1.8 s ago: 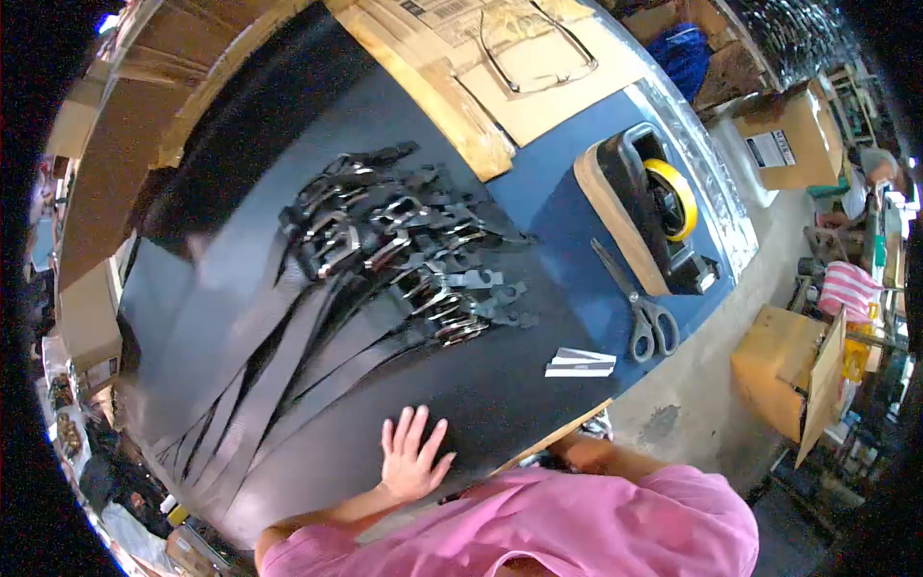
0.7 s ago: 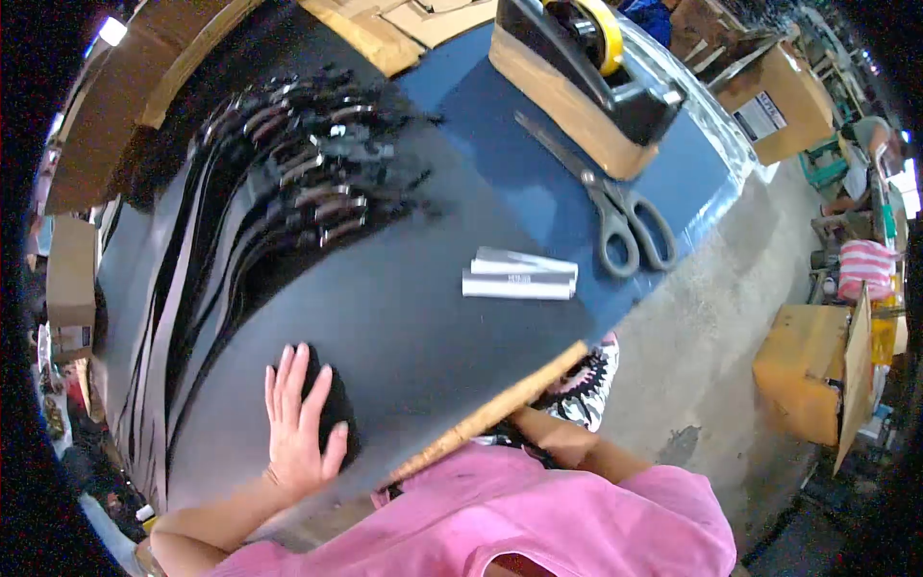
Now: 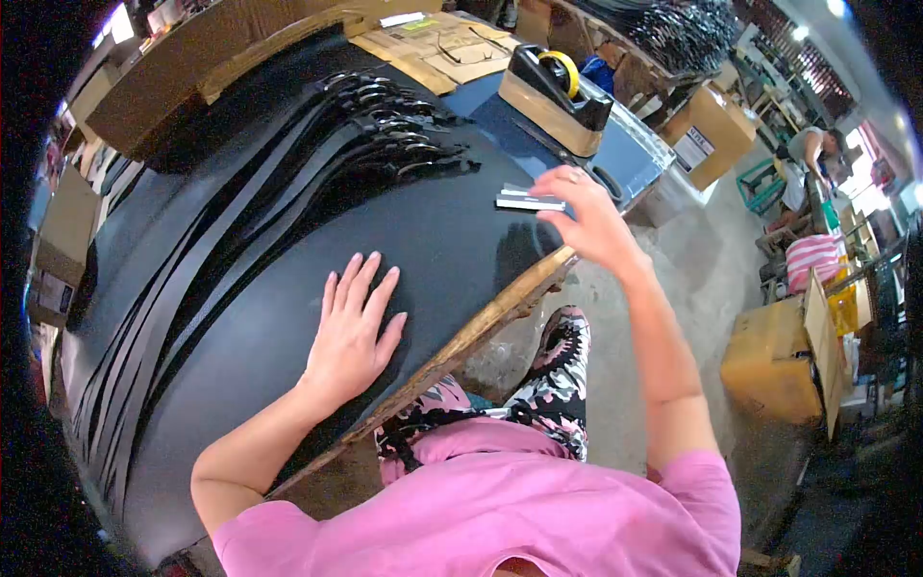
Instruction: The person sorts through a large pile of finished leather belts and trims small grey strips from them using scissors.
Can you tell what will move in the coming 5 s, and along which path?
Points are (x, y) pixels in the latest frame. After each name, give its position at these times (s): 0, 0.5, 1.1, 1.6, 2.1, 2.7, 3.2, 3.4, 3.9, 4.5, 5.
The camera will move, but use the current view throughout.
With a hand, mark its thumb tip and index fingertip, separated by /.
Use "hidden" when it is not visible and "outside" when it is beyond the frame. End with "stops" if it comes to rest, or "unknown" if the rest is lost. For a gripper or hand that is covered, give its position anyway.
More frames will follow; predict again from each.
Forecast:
thin-framed eyeglasses: (470, 50) (470, 50) (470, 50) (470, 50) (470, 50) (470, 50) (470, 50) (470, 50) (470, 50) (453, 25) (577, 165)
right hand: (544, 224)/(538, 200) (539, 204)/(525, 181) (535, 194)/(510, 163) (604, 147)/(598, 117) (607, 136)/(625, 110) (577, 122)/(600, 101) (630, 160)/(624, 151) (634, 129)/(630, 123) (624, 127)/(629, 123) (635, 119)/(637, 123) (668, 227)/(667, 175)

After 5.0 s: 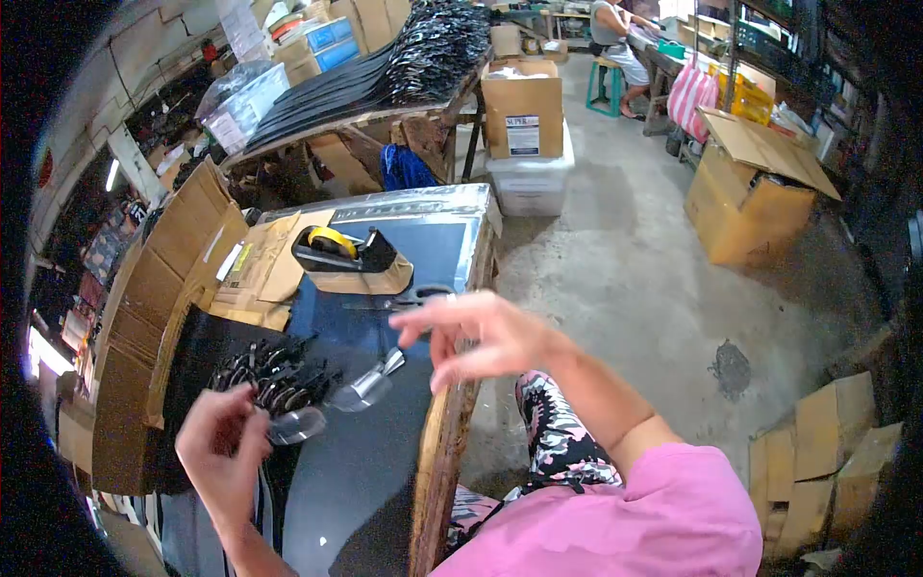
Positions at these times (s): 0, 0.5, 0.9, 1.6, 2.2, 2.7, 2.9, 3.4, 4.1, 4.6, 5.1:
black tape dispenser with yellow roll: (350, 260) (350, 260) (350, 260) (350, 260) (350, 260) (350, 260) (350, 260) (350, 260) (357, 237) stops
thin-framed eyeglasses: (323, 408) (426, 487) (440, 498) hidden hidden hidden hidden hidden hidden hidden hidden
left hand: (257, 416)/(246, 390) (348, 496)/(321, 486) (362, 537)/(320, 520) unknown
right hand: (432, 369)/(402, 320) (521, 474)/(502, 445) (592, 486)/(577, 469) outside (619, 519)/(657, 549) (407, 294)/(400, 286) (398, 291)/(394, 286) (354, 282)/(370, 211) (372, 220)/(384, 217) stops

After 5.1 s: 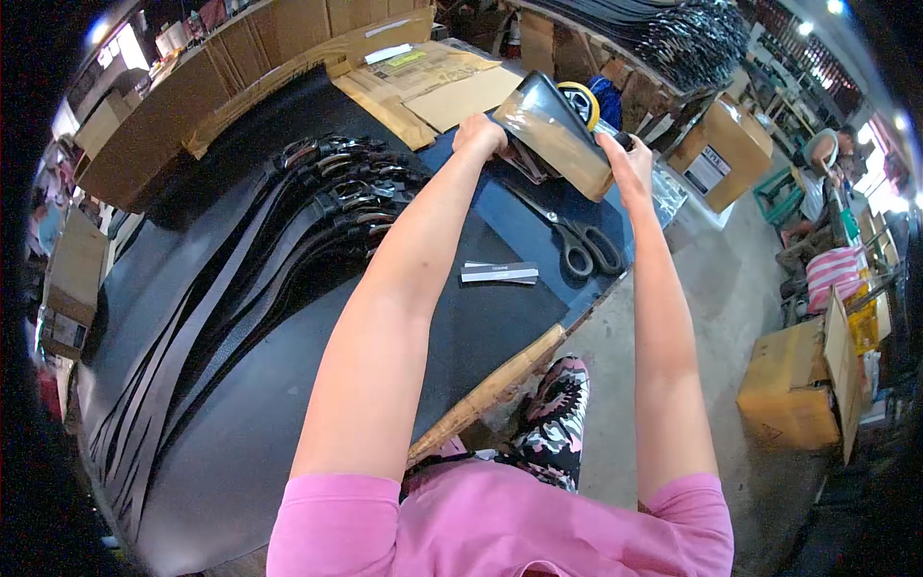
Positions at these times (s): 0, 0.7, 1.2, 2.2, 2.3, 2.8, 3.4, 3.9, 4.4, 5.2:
black tape dispenser with yellow roll: (560, 133) (561, 133) (563, 134) (559, 132) (559, 134) (559, 134) (559, 134) (569, 132) (542, 144) (547, 144)
stack of grey and white label strips: hidden hidden hidden (491, 158) (499, 186) (482, 224) stops
grey and white label strip: hidden hidden hidden hidden hidden hidden hidden (496, 132) (477, 284) (463, 303)
left hand: (502, 153)/(488, 141) (505, 148)/(498, 147) (506, 144)/(503, 145) (481, 133)/(480, 132) (491, 153)/(493, 152) (490, 197)/(484, 186) (502, 162)/(496, 146) (469, 134)/(465, 125) (426, 279)/(428, 270) (423, 299)/(426, 289)
right hand: (601, 136)/(606, 142) (599, 137)/(605, 142) (599, 137)/(607, 141) (599, 136)/(607, 142) (600, 136)/(607, 144) (597, 137)/(607, 141) (600, 136)/(606, 144) (610, 132)/(618, 142) (577, 149)/(600, 146) (569, 153)/(597, 147)

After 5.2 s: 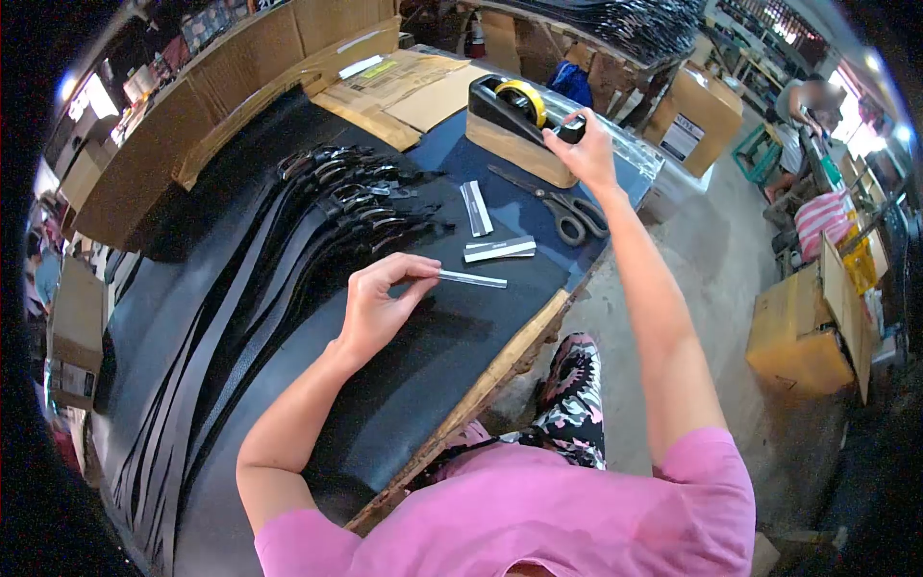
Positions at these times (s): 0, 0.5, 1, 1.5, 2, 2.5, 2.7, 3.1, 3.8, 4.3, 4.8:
black tape dispenser with yellow roll: (525, 127) (525, 127) (524, 125) (540, 101) (530, 119) (523, 126) stops
grey and white label strip: (470, 278) (470, 277) (468, 275) (466, 278) (466, 280) (466, 280) (465, 280) (467, 281) (463, 268) (474, 279) (467, 316)
left hand: (432, 281)/(433, 271) (432, 280)/(434, 269) (430, 279)/(433, 270) (428, 281)/(431, 272) (431, 282)/(433, 273) (432, 282)/(432, 272) (431, 283)/(433, 272) (434, 283)/(435, 274) (425, 275)/(426, 264) (438, 290)/(440, 277) (465, 328)/(465, 332)
right hand: (547, 132)/(572, 123) (544, 132)/(568, 125) (554, 122)/(566, 118) (580, 92)/(584, 96) (569, 113)/(576, 114) (557, 125)/(567, 121) (553, 127)/(564, 121) (549, 133)/(565, 128) (571, 144)/(598, 114) (502, 292)/(501, 255) (524, 291)/(510, 252)

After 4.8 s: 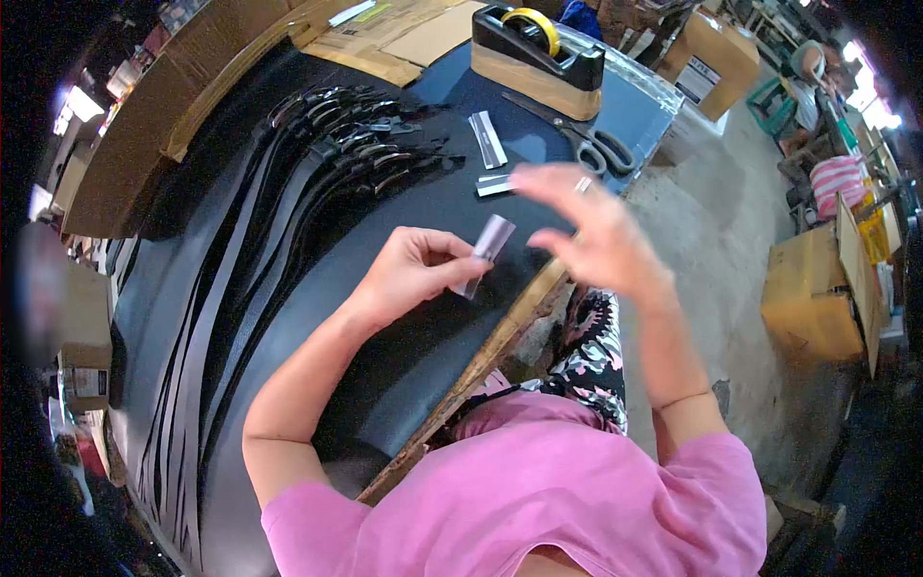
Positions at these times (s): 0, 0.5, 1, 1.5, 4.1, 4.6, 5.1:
grey-handled scissors: (578, 136) (586, 149) (619, 270) (585, 308) (577, 325) stops
grey and white label strip: (483, 255) (487, 249) (503, 243) (541, 236) (549, 247) stops
left hand: (482, 269)/(481, 273) (489, 267)/(488, 268) (506, 263)/(503, 262) (548, 260)/(543, 260) (547, 275)/(541, 277) stops
right hand: (547, 226)/(530, 180) (612, 172)/(621, 148) (596, 311)/(616, 276) (555, 368)/(589, 326) (555, 382)/(559, 326) stops

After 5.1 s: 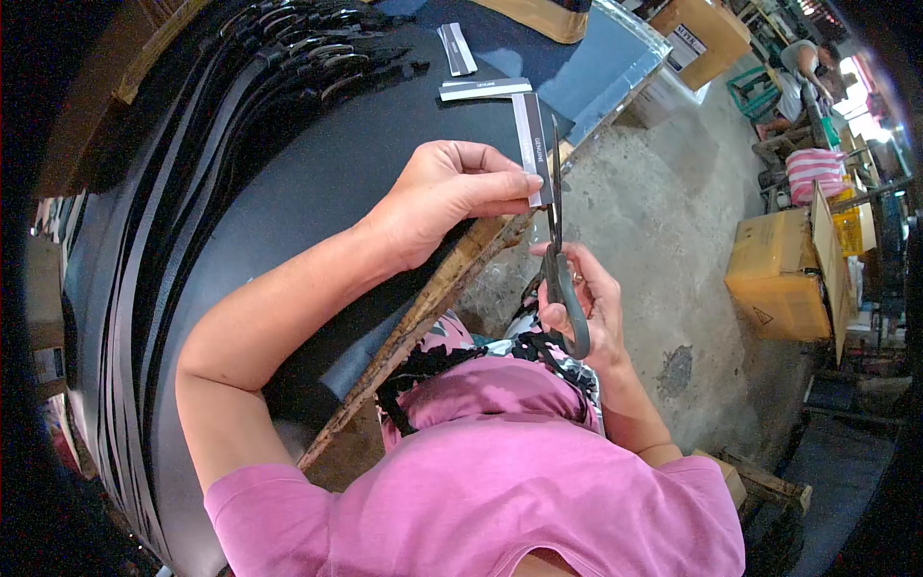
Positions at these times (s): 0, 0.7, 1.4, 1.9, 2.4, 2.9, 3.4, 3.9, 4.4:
grey and white label strip: (532, 149) (532, 149) (531, 152) (530, 159) (537, 182) stops
left hand: (530, 181)/(524, 186) (530, 179)/(524, 187) (532, 184)/(526, 190) (523, 153)/(521, 164) (529, 181)/(528, 190) (528, 182)/(528, 190) (528, 181)/(529, 190) (531, 184)/(530, 194) (534, 188)/(529, 196)

